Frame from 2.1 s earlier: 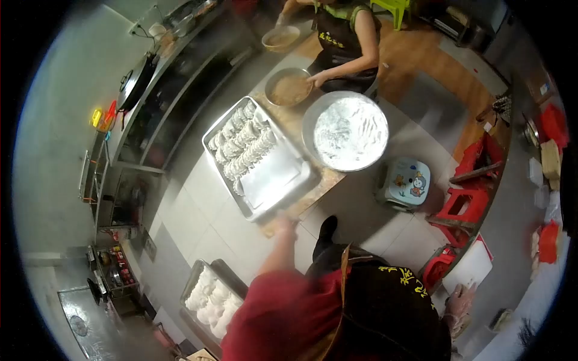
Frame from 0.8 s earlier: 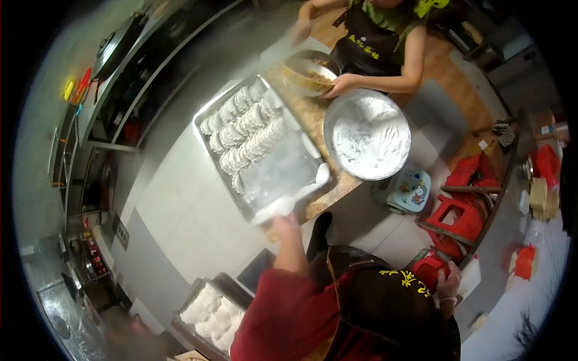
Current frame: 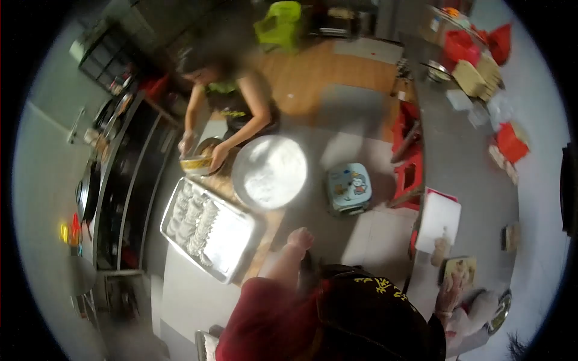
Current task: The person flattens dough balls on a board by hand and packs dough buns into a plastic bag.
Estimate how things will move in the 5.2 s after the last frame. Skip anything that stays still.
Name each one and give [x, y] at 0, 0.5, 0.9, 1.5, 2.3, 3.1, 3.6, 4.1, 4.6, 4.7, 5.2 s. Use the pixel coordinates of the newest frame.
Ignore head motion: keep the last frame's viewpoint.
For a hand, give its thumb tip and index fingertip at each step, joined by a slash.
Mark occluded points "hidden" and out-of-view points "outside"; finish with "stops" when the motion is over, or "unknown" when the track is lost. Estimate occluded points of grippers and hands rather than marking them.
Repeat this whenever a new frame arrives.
white dough press lid with wooden handle: [438, 223] [438, 223] [438, 223] [438, 223] [451, 203] [436, 223] [438, 223] [438, 221] [435, 223] [439, 221] [450, 199]
white dough piece: hidden [463, 281] [468, 274] [454, 254] hidden hidden hidden hidden hidden hidden [447, 218]
left hand: [307, 241]/[308, 239] [392, 208]/[393, 217] [436, 235]/[434, 240] [457, 254]/[456, 250] [446, 220]/[445, 212] [449, 233]/[453, 225] [453, 226]/[457, 218] [457, 223]/[459, 215] [426, 260]/[432, 255] [423, 261]/[430, 259] [430, 227]/[432, 219]
right hand: [448, 280]/[454, 273] [459, 302]/[462, 299] [460, 270]/[465, 269] [458, 265]/[452, 265] [473, 202]/[471, 206] [434, 243]/[441, 247] [435, 244]/[441, 247] [434, 244]/[440, 248] [428, 242]/[432, 243] [441, 240]/[445, 241] [476, 200]/[473, 197]

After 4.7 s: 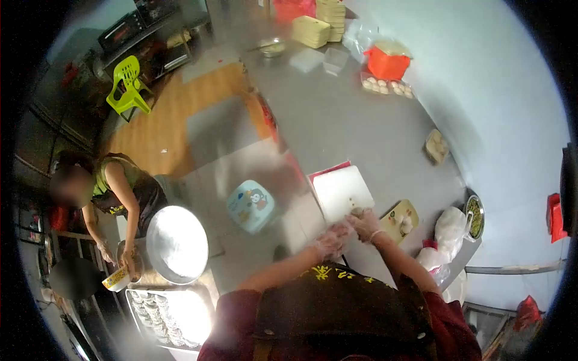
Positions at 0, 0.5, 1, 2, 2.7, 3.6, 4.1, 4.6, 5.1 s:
white dough press lid with wooden handle: [343, 194] [335, 176] [339, 178] [343, 178] [338, 177] [342, 198] stops
white dough piece: hidden [345, 193] [345, 193] [311, 198] [309, 199] [201, 314] [201, 312] hidden hidden
left hand: [345, 249]/[352, 240] [329, 216]/[327, 206] [328, 197]/[320, 184] [320, 193]/[314, 192] [327, 185]/[319, 187] [196, 317]/[201, 315] [197, 352]/[199, 352] [194, 349]/[197, 346] [229, 257]/[233, 259]
right hand: [352, 216]/[359, 212] [359, 166]/[356, 162] [360, 165]/[360, 162] [363, 165]/[360, 165] [356, 163]/[353, 160] [310, 228]/[314, 208] [214, 268]/[209, 254] [266, 264]/[264, 257] [406, 240]/[409, 232]

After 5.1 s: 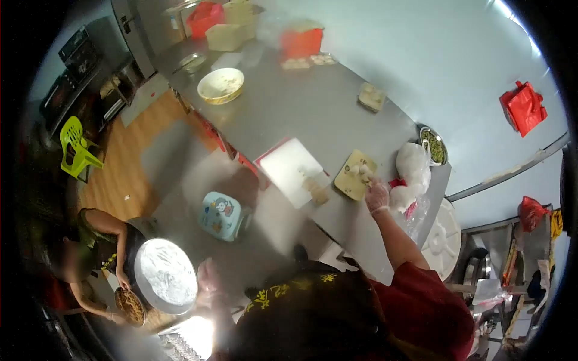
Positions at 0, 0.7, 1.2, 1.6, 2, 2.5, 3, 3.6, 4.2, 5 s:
white dough press lid with wooden handle: [294, 171] [294, 171] [294, 171] [294, 171] [294, 171] [291, 162] [281, 155] [293, 170] stops
white dough piece: [367, 179] hidden hidden [345, 194] [330, 191] [290, 197] hidden hidden hidden hidden
left hand: [209, 261]/[214, 262] [347, 192]/[347, 183] [345, 187]/[350, 189] [342, 184]/[348, 185] [326, 184]/[333, 182] [297, 199]/[292, 193] [287, 164]/[281, 159] [305, 165]/[304, 154] [304, 166]/[301, 155] [299, 169]/[298, 161]
right hand: [369, 185]/[369, 177] [361, 192]/[356, 193] [402, 202]/[406, 198] [401, 187]/[403, 188] [339, 198]/[335, 191] [310, 172]/[307, 156] [294, 139]/[294, 136] [305, 188]/[316, 183] [309, 192]/[317, 184] [306, 187]/[316, 181]

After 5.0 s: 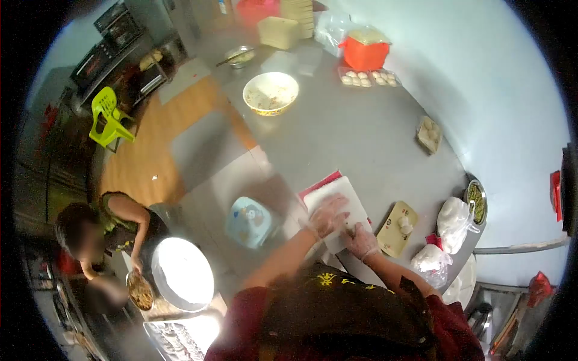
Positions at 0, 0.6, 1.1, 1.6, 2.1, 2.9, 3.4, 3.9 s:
white dough press lid with wooden handle: [337, 210] [336, 208] [335, 204] [325, 196] [324, 193] [337, 209] stops
left hand: [343, 215]/[344, 204] [347, 264]/[349, 248] [312, 212]/[322, 209] [316, 216]/[321, 215] [343, 212]/[346, 208] [349, 221]/[349, 207] [354, 223]/[355, 207] [342, 261]/[345, 249]
right hand: [346, 236]/[357, 231] [349, 235]/[359, 222] [355, 226]/[358, 214] [348, 186]/[346, 179] [345, 178]/[346, 178] [345, 242]/[354, 234] [344, 235]/[350, 229] [345, 234]/[354, 226]

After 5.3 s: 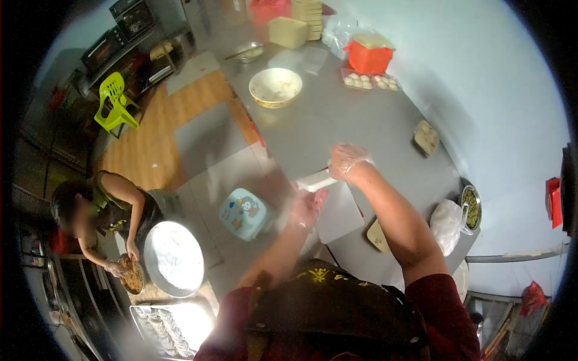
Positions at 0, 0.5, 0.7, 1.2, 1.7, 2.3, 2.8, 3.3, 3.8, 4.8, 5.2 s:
white dough press lid with wooden handle: [320, 180] [319, 180] [319, 182] [328, 200] stops
white dough piece: hidden [329, 196] [314, 209] [221, 298] [188, 360] hidden hidden hidden hidden hidden hidden
white dough piece: hidden hidden hidden hidden hidden hidden hidden [407, 227] [400, 232] [379, 247] [387, 248]
clear plastic bag with dough: [422, 264] [422, 264] [422, 264] [422, 264] [422, 264] [422, 264] [422, 264] [422, 264] [422, 264] [416, 261] [407, 264]
left hand: [310, 190]/[305, 182] [318, 200]/[318, 193] [317, 208]/[317, 202] [217, 296]/[220, 292] [186, 357]/[186, 354] outside [218, 297]/[219, 293] [302, 248]/[304, 248] [381, 256]/[385, 247] [362, 238]/[364, 232] [369, 242]/[373, 235]
right hand: [338, 165]/[338, 163] [342, 166]/[342, 165] [338, 169]/[338, 166] [344, 231]/[343, 217] [227, 292]/[215, 279] [225, 303]/[217, 292] [354, 261]/[355, 259] [395, 228]/[399, 224] [377, 256]/[369, 257] [416, 248]/[421, 244] [405, 247]/[403, 244]

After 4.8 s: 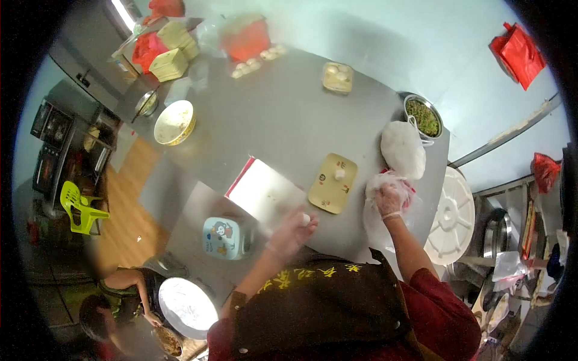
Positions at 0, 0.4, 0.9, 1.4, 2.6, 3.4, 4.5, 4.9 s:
white dough press lid with wooden handle: [266, 193] [266, 193] [266, 193] [250, 185] [269, 192] [270, 192] [255, 185] [249, 184]
white dough piece: [304, 219] [307, 218] [274, 220] hidden hidden hidden hidden hidden
clear plastic bag with dough: [389, 200] [372, 212] [371, 202] stops
left hand: [299, 214]/[303, 206] [304, 216]/[309, 205] [268, 213]/[273, 208] [265, 227]/[258, 216] [271, 189]/[266, 176] [260, 185]/[254, 175] [261, 220]/[253, 213] [239, 203]/[246, 196]
right hand: [377, 190]/[380, 183] [349, 200]/[348, 197] [298, 209]/[297, 196] [251, 185]/[250, 173] [277, 212]/[287, 206] [282, 213]/[294, 205] [260, 200]/[261, 186] [252, 184]/[253, 172]

